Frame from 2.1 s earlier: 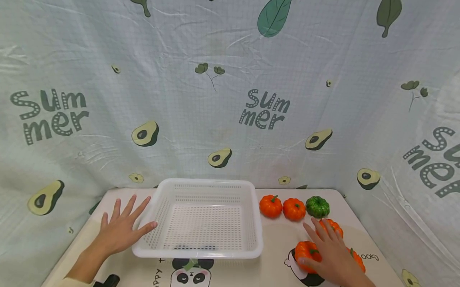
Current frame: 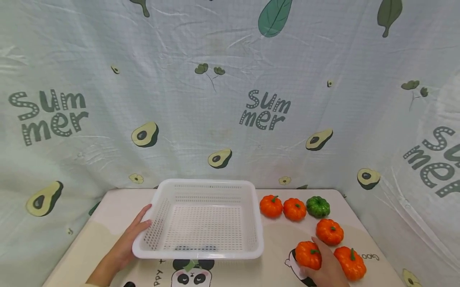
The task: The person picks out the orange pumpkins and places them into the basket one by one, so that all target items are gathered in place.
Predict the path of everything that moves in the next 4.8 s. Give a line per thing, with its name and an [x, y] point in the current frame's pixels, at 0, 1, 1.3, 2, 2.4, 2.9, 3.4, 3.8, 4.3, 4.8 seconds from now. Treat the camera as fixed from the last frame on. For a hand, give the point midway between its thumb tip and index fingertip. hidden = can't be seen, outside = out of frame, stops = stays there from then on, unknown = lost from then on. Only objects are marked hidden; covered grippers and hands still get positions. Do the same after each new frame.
small orange pumpkin: [308, 256] [305, 249] [300, 245] [291, 235] [285, 231] [277, 227] [267, 223] [259, 220] [248, 217] [235, 214]
right hand: [302, 254] [298, 247] [292, 242] [283, 235] [277, 230] [269, 226] [260, 222] [252, 220] [241, 217] [229, 214]

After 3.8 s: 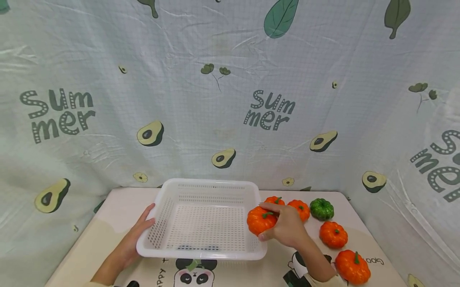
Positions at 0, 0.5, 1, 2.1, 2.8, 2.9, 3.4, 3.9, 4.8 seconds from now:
small orange pumpkin: [262, 221] [251, 217] [238, 214] [215, 210] [205, 209] [204, 208] [200, 205] [196, 203] [191, 203]
right hand: [255, 221] [243, 217] [232, 214] [209, 210] [199, 209] [197, 209] [193, 206] [189, 203] [184, 201]

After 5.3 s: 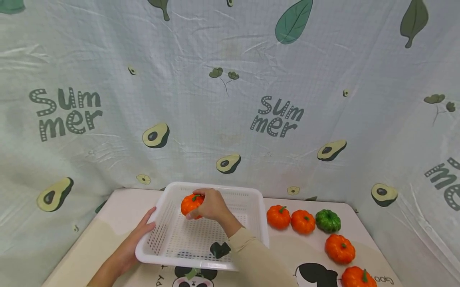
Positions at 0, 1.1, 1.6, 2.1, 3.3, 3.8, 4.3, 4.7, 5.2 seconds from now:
small orange pumpkin: [193, 206] [192, 206] [191, 207] [191, 208] [188, 211] [186, 213] [185, 214] [185, 216] [187, 218]
right hand: [186, 205] [186, 205] [186, 206] [186, 207] [183, 210] [181, 213] [180, 214] [181, 216] [186, 209]

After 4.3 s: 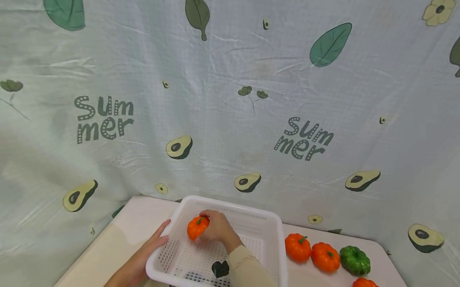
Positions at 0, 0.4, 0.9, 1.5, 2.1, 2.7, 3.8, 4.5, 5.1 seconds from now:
right hand: [195, 228] [195, 230] [201, 224] [218, 214] [240, 210] [260, 212] [295, 222] [300, 232] [295, 236]

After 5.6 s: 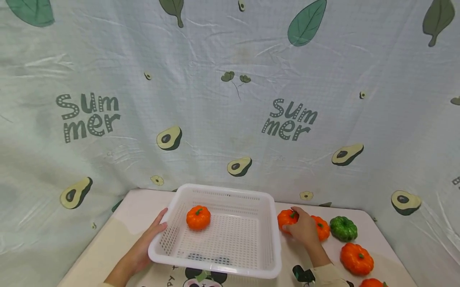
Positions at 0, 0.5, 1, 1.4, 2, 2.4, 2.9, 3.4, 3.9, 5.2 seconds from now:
small orange pumpkin: [289, 221] [288, 221] [288, 218] [291, 217] [292, 214] [289, 211] [281, 206] [274, 204] [267, 204] [246, 206]
right hand: [285, 217] [283, 215] [284, 213] [286, 211] [289, 209] [287, 206] [279, 201] [272, 198] [265, 199] [244, 202]

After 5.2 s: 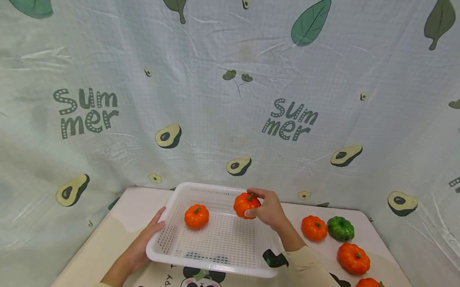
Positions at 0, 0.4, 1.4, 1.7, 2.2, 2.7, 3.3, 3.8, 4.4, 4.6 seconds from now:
small orange pumpkin: [247, 206] [242, 206] [232, 207] [231, 206] [227, 206] [225, 206] [226, 208] [224, 209] stops
right hand: [243, 201] [237, 202] [228, 202] [226, 202] [222, 202] [220, 203] [220, 204] [219, 206] stops

